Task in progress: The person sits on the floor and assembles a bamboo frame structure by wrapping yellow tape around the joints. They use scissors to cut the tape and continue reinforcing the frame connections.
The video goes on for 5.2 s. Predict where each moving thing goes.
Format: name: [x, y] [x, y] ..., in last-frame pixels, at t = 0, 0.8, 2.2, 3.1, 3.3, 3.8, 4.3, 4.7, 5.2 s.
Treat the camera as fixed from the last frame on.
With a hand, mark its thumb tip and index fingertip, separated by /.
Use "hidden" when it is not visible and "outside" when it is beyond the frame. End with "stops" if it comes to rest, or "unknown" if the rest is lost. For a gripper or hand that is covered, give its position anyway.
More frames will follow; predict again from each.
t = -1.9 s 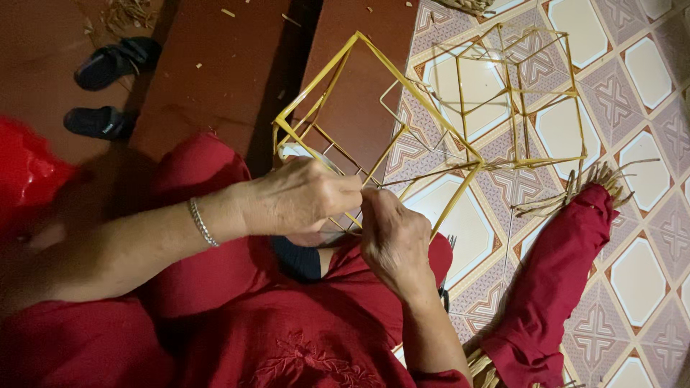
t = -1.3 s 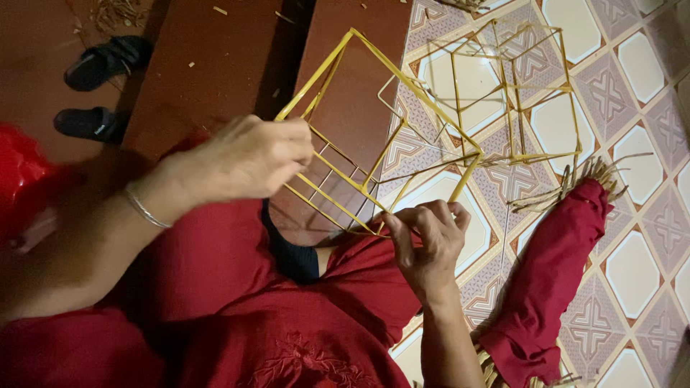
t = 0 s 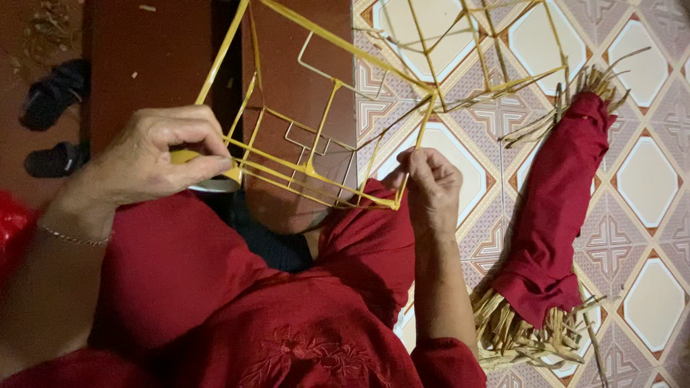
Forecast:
yellow-taped box frame: [321, 97] [321, 107] [311, 85] [342, 56] stops
roll of yellow tape: [205, 172] [210, 167] [161, 52] [271, 175] [295, 184] [316, 188] [337, 182] [346, 171] [343, 172]
left hand: [226, 162]/[218, 162] [232, 149]/[224, 148] outside/[162, 15] [278, 158]/[288, 156] [298, 169]/[309, 170] [321, 193]/[322, 183] [334, 210]/[344, 190] [347, 173]/[359, 156] [344, 173]/[345, 157]
right hand: [414, 158]/[407, 163] [416, 173]/[390, 160] [362, 190]/[362, 190] [330, 154]/[327, 142] [338, 177]/[332, 170] [334, 184]/[338, 182] [381, 168]/[381, 171] [387, 155]/[389, 157] [385, 153]/[401, 150]

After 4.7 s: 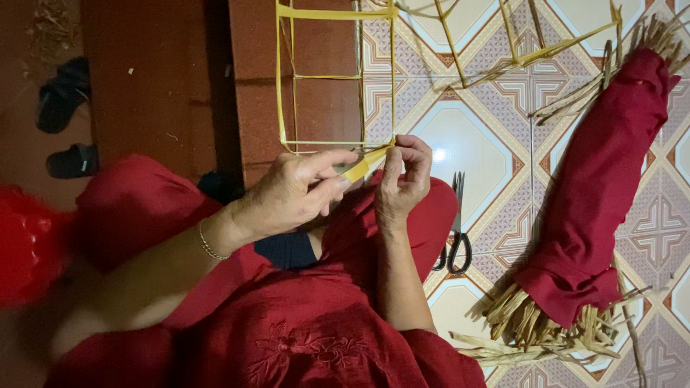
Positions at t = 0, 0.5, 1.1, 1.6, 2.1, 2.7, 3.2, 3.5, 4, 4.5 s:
yellow-taped box frame: [336, 48] [336, 48] [336, 48] [334, 41] [331, 42] [331, 33] [320, 22] [327, 30] [328, 38] [329, 42]
roll of yellow tape: [347, 172] [344, 173] [273, 161] [260, 140] [247, 134] [232, 127] [245, 132] [248, 135] [247, 139] [247, 141]
left hand: [345, 179]/[358, 158] [341, 179]/[342, 160] [292, 159]/[274, 161] [287, 134]/[266, 126] [293, 144]/[286, 141] [294, 135]/[289, 138] [315, 139]/[301, 139] [312, 143]/[299, 145] [308, 145]/[295, 148] [316, 148]/[296, 150]
right hand: [395, 149]/[397, 152] [393, 146]/[411, 143] [395, 140]/[408, 149] [393, 140]/[405, 145] [390, 146]/[383, 133] [383, 134]/[388, 133] [416, 117]/[418, 100] [415, 116]/[406, 121] [429, 132]/[410, 120] [408, 127]/[398, 121]

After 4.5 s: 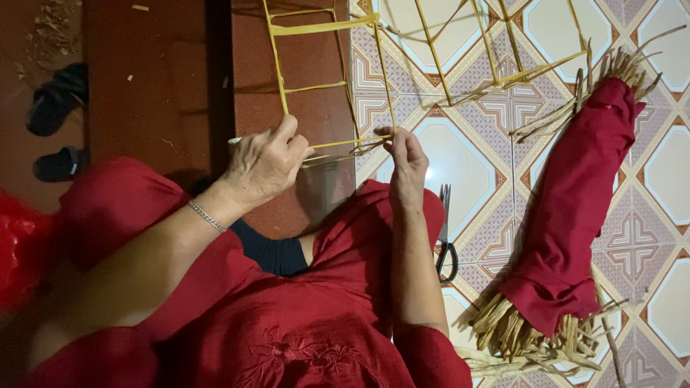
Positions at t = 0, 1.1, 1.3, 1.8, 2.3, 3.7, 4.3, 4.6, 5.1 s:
yellow-taped box frame: [327, 54] [327, 49] [325, 46] [317, 40] [317, 37] [320, 35] [320, 34] [326, 36] [326, 36]
roll of yellow tape: [244, 143] hidden hidden hidden hidden hidden [282, 171] [284, 174] [291, 165]
black scissors: [444, 239] [446, 231] [449, 231] [431, 222] [335, 207] [317, 177] [314, 177] [321, 173] [445, 197]
left hand: [310, 153]/[291, 154] [297, 136]/[289, 136] [296, 138]/[287, 139] [295, 139]/[291, 141] [298, 139]/[293, 139] [300, 139]/[295, 142] [297, 141]/[291, 142] [298, 151]/[294, 153] [305, 162]/[300, 162]
right hand: [398, 137]/[388, 133] [434, 245]/[448, 240] [443, 243]/[461, 238] [453, 241]/[426, 226] [362, 222]/[339, 205] [325, 198]/[318, 183] [331, 196]/[318, 174] [329, 188]/[317, 177] [432, 217]/[439, 203]

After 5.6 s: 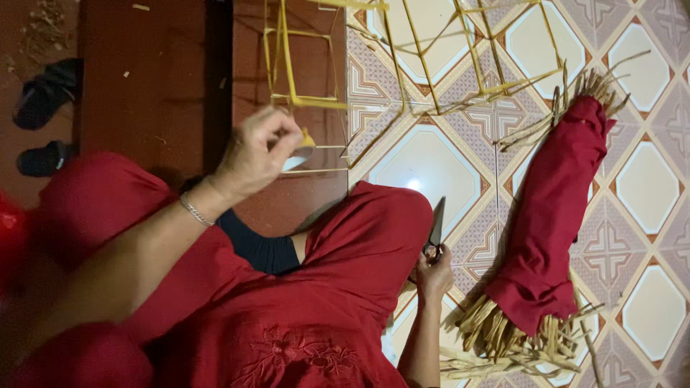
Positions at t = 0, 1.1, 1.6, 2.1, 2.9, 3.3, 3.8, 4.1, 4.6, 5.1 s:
yellow-taped box frame: [329, 59] [301, 51] [314, 62] [300, 64] [300, 64] [300, 64] [300, 64] [300, 64] [300, 64] [306, 68]
roll of yellow tape: [293, 153] [243, 40] [235, 62] [217, 91] [249, 115] [231, 105] [230, 71] [237, 65] hidden hidden
black scissors: [433, 239] [374, 304] stops
left hand: [297, 133]/[293, 138] outside outside [218, 62]/[230, 59] [252, 151]/[252, 125] [191, 122]/[216, 105] [231, 55]/[226, 34] [259, 49]/[250, 46] [255, 45]/[263, 45] [283, 57]/[271, 55]
right hand: [420, 251]/[444, 244] [388, 127]/[379, 117] [414, 121]/[404, 109] [378, 108]/[397, 81] [310, 105]/[308, 111] [321, 75]/[320, 78] [362, 37]/[362, 35] [364, 39]/[373, 37] [363, 43]/[368, 39] [355, 34]/[360, 40]

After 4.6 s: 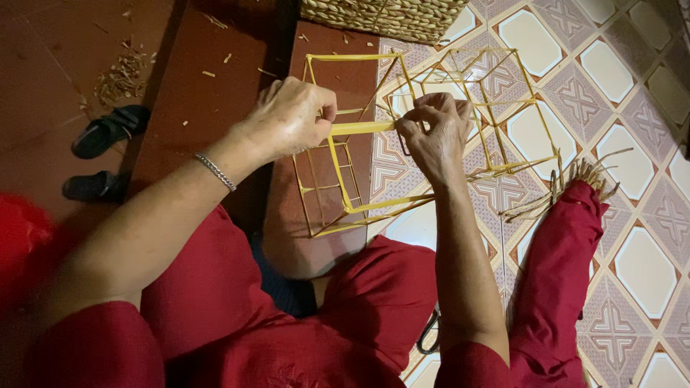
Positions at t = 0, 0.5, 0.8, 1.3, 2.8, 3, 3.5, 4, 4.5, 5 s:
yellow-taped box frame: [361, 143] [362, 143] [361, 143] [363, 142] [365, 140] [364, 140] [368, 134] [364, 130] [360, 126] [361, 125]
roll of yellow tape: hidden hidden hidden [269, 124] hidden hidden [319, 142] [315, 157] stops
black scissors: [431, 327] [431, 327] [431, 327] [431, 327] [431, 327] [431, 327] [431, 327] [438, 300] [455, 304] [346, 227]
left hand: [321, 121]/[326, 122] [339, 132]/[329, 129] [333, 130]/[326, 129] [337, 126]/[326, 128] [347, 127]/[335, 130] [346, 128]/[335, 125] [320, 131]/[318, 105] [327, 135]/[330, 129] [329, 128]/[326, 128] [331, 129]/[328, 131]
right hand: [401, 127]/[405, 125] [395, 120]/[398, 125] [389, 122]/[401, 116] [387, 127]/[388, 125] [373, 129]/[386, 124] [382, 133]/[388, 113] [498, 227]/[496, 227] [423, 314]/[446, 311] [462, 311]/[476, 304] [384, 268]/[409, 233]

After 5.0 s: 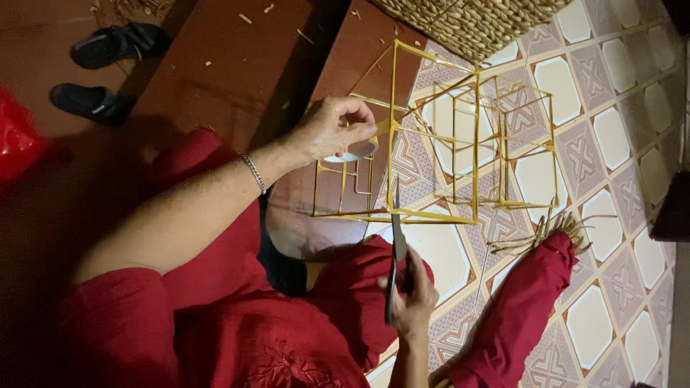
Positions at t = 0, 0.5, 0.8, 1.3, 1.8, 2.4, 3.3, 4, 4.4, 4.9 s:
yellow-taped box frame: [408, 138] [404, 137] [403, 135] [404, 136] [403, 136] [404, 136] [411, 145] [401, 162] stops
roll of yellow tape: [349, 148] [356, 148] [357, 148] [358, 149] [357, 150] [357, 155] [355, 166] [320, 186] [333, 240] [325, 301]
black scissors: [398, 250] [394, 186] [390, 172] [387, 169] [387, 166] [381, 175] [411, 306] [414, 308] [422, 275] [422, 275]
left hand: [373, 130]/[369, 131] [370, 136]/[371, 132] [371, 137]/[370, 132] [372, 135]/[367, 135] [365, 135]/[366, 133] [358, 154]/[353, 156] [385, 129]/[382, 133] [331, 161]/[333, 163] [327, 196]/[331, 201] [323, 258]/[327, 263]
right hand: [379, 276]/[410, 249] [378, 217]/[408, 184] [377, 204]/[407, 165] [376, 199]/[399, 165] [374, 197]/[398, 156] [372, 204]/[399, 165] [393, 324]/[417, 305] [399, 316]/[420, 309] [411, 313]/[418, 309] [351, 324]/[351, 303]

